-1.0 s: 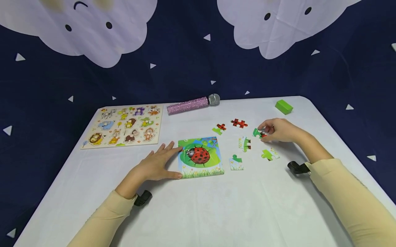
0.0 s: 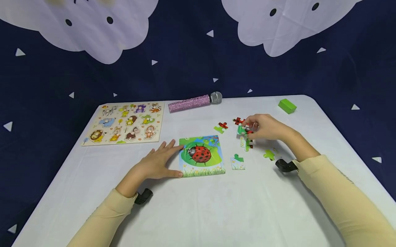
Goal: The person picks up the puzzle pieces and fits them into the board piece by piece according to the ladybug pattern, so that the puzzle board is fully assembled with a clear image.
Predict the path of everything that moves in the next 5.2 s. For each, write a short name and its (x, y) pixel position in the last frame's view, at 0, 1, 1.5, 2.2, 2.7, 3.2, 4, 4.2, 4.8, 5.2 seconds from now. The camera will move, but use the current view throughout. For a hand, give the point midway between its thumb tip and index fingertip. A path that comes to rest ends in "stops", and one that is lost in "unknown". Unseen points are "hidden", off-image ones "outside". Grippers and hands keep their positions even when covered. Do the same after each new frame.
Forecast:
green puzzle piece with ladybug head: (244, 130) (211, 142) (199, 151) (193, 155) stops
right hand: (246, 133) (212, 143) (203, 151) (192, 157) stops

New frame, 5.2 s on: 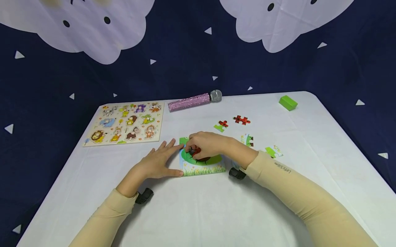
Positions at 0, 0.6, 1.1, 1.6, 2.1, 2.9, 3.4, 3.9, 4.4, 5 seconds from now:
red black-spotted puzzle piece: (242, 120) (242, 120) (242, 120) (242, 120) (242, 120) (232, 120) (232, 121) (241, 119) stops
right hand: (190, 156) (196, 144) (217, 124) (236, 111) (239, 114) (224, 124) (223, 126) (238, 122) (243, 121) (242, 121)

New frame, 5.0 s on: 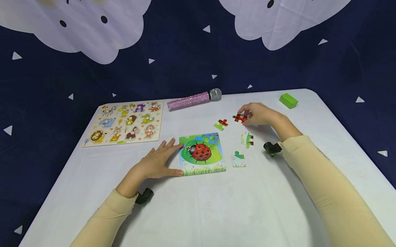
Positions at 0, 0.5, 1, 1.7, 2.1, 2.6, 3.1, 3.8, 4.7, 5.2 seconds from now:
red black-spotted puzzle piece: (241, 118) (243, 118) (241, 118) (241, 119) (242, 119) (240, 122) (223, 132) (206, 147) (202, 151) (201, 151)
right hand: (242, 119) (246, 116) (242, 118) (243, 120) (242, 121) (240, 125) (226, 133) (210, 148) (203, 154) (203, 154)

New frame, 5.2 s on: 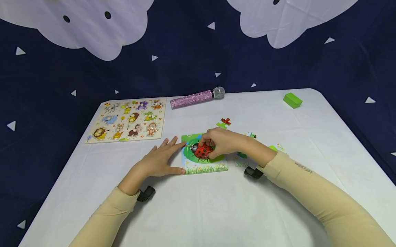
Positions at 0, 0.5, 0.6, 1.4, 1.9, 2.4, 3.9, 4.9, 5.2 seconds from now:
right hand: (205, 153) (206, 153) (205, 153) (215, 138) (231, 124) (233, 122) (228, 125) stops

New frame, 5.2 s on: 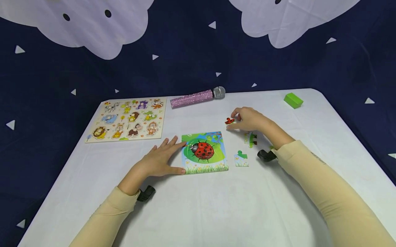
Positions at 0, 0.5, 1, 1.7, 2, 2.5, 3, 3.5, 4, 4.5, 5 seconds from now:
red and light green puzzle piece: (231, 123) (231, 123) (231, 122) (232, 122) (232, 124) (233, 123) (233, 124) (233, 125) (229, 128) (226, 132) (224, 136)
right hand: (230, 123) (231, 124) (231, 124) (232, 125) (233, 126) (234, 126) (234, 126) (234, 128) (231, 131) (228, 134) (226, 138)

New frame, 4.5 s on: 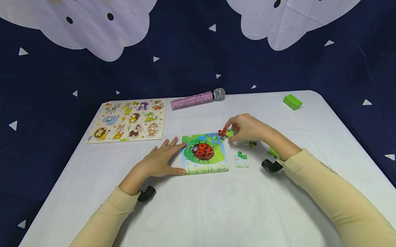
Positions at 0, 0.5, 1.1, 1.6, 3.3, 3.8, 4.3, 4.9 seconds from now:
red and light green puzzle piece: (226, 133) (224, 137) (218, 146) (215, 149) stops
right hand: (228, 135) (226, 139) (221, 148) (217, 152) (214, 154) stops

